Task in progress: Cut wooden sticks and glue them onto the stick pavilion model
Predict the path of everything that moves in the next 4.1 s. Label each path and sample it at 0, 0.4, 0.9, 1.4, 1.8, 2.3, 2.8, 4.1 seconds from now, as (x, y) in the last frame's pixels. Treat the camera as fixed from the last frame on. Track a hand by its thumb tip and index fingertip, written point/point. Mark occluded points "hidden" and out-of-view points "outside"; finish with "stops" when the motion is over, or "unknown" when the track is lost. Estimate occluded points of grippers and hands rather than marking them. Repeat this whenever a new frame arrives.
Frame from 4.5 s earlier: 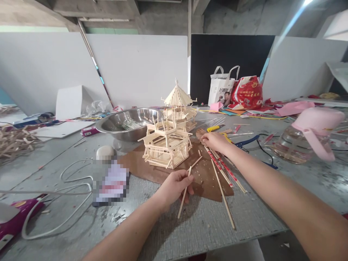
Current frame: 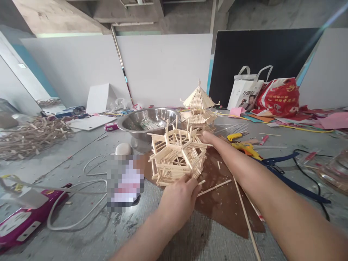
medium wooden stick: (200, 183) (204, 182) (210, 184) (215, 200) (216, 200) (217, 199) (185, 174) (171, 162)
short wooden stick: hidden (212, 141) (222, 158) (209, 179) (208, 184) (208, 184) (203, 178) (178, 156)
left hand: (197, 185)/(195, 193) (202, 184)/(201, 193) (212, 190)/(209, 199) (209, 179)/(208, 197) (208, 180)/(212, 186) (211, 182)/(213, 188) (192, 179)/(191, 192) (178, 165)/(179, 173)
right hand: (194, 140)/(194, 139) (215, 147)/(220, 150) (229, 169)/(232, 174) (219, 191)/(222, 195) (217, 196)/(220, 200) (216, 200)/(215, 201) (206, 194)/(206, 199) (190, 169)/(173, 160)

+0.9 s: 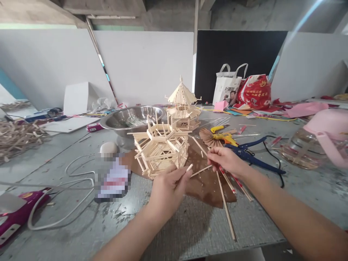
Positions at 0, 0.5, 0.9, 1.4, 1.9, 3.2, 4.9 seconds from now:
medium wooden stick: (188, 169) (192, 180) (193, 181) (194, 180) (165, 161) (153, 154) (187, 188)
short wooden stick: (200, 147) (188, 166) (188, 169) (187, 170) (182, 165) (159, 148) (160, 154)
left hand: (189, 172)/(188, 182) (186, 164)/(187, 180) (186, 165)/(190, 171) (188, 166)/(191, 173) (170, 165)/(171, 176) (160, 156)/(162, 163) (182, 192)/(185, 187)
right hand: (206, 155)/(209, 159) (197, 174)/(200, 178) (195, 178)/(198, 182) (195, 182)/(194, 184) (185, 177)/(186, 182) (171, 158)/(155, 152) (176, 158)/(158, 147)

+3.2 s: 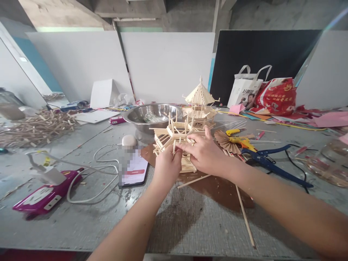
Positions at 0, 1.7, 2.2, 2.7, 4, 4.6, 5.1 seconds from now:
medium wooden stick: (174, 148) (204, 185) (204, 185) hidden (204, 185) (205, 186) (202, 182)
short wooden stick: (181, 143) (179, 149) (180, 149) (180, 149) (180, 149) (182, 148) (228, 153)
left hand: (180, 150)/(181, 158) (199, 188)/(201, 184) (200, 188)/(201, 184) unknown
right hand: (191, 153)/(176, 146) (195, 155)/(178, 142) (195, 154)/(178, 143) (194, 154)/(179, 143) (195, 154)/(179, 142) (194, 152)/(180, 140) (225, 154)/(218, 155)

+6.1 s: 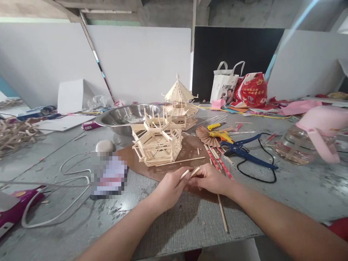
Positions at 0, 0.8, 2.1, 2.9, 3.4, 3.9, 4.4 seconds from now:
blue-handled cutter: (239, 149) (237, 148) (210, 146) (201, 160) stops
medium wooden stick: (184, 175) (174, 166) (179, 172) (173, 167) (174, 170) stops
short wooden stick: (194, 173) (184, 163) (193, 169) (185, 161) (188, 163) stops
left hand: (190, 175)/(195, 174) (181, 166)/(181, 174) (189, 173)/(190, 184) (181, 166)/(183, 174) (183, 168)/(179, 179) (183, 168)/(185, 176) (184, 169)/(185, 177)
right hand: (187, 183)/(186, 188) (242, 158)/(244, 154) (210, 160)/(200, 152) (200, 170)/(196, 154) (200, 173)/(197, 157) stops

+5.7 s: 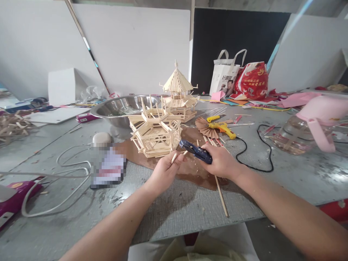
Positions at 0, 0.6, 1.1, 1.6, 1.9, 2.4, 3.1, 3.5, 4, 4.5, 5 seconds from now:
blue-handled cutter: (197, 152) (195, 152) (196, 152) (195, 151) (193, 151) (193, 153) (197, 158) (196, 160) (197, 161) (196, 155) (205, 141)
medium wooden stick: (174, 158) (176, 161) (177, 161) (177, 160) (177, 160) (177, 163) (175, 165) (172, 168) (172, 168) (170, 164) (164, 161)
short wooden stick: (184, 154) (182, 154) (183, 153) (183, 153) (184, 154) (186, 156) (190, 160) (189, 163) (184, 166) (183, 159) (172, 155)
left hand: (182, 157)/(184, 164) (183, 157)/(183, 163) (182, 158)/(187, 154) (182, 157)/(185, 153) (180, 158)/(182, 153) (177, 161)/(184, 154) (188, 164)/(180, 176) (186, 168)/(188, 176) (185, 169)/(187, 177) (183, 159)/(186, 167) (176, 149)/(181, 149)
right hand: (201, 161)/(200, 153) (199, 161)/(196, 150) (199, 161)/(199, 154) (199, 160)/(200, 154) (197, 160)/(197, 151) (197, 164)/(193, 150) (198, 167)/(192, 150) (199, 170)/(193, 155) (198, 170)/(195, 157) (200, 163)/(198, 156) (204, 149)/(211, 140)

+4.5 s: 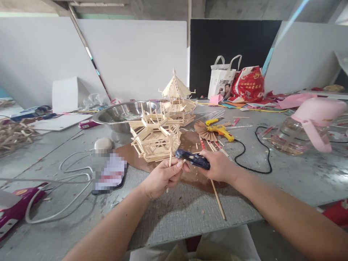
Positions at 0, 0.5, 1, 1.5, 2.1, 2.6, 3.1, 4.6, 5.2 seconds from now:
blue-handled cutter: (195, 159) (204, 144) (202, 150) stops
medium wooden stick: (170, 168) (163, 165) (148, 152) (141, 145) (145, 159) (145, 161) stops
short wooden stick: (182, 162) (172, 159) (157, 144) (153, 135) (149, 134) (151, 138) stops
left hand: (182, 163)/(185, 171) (175, 153)/(180, 153) (160, 144)/(163, 140) (155, 135)/(156, 143) (154, 142)/(155, 145) (152, 143)/(155, 150) stops
right hand: (199, 167)/(197, 159) (203, 152)/(210, 143) (203, 156)/(209, 150) (204, 153)/(208, 152) stops

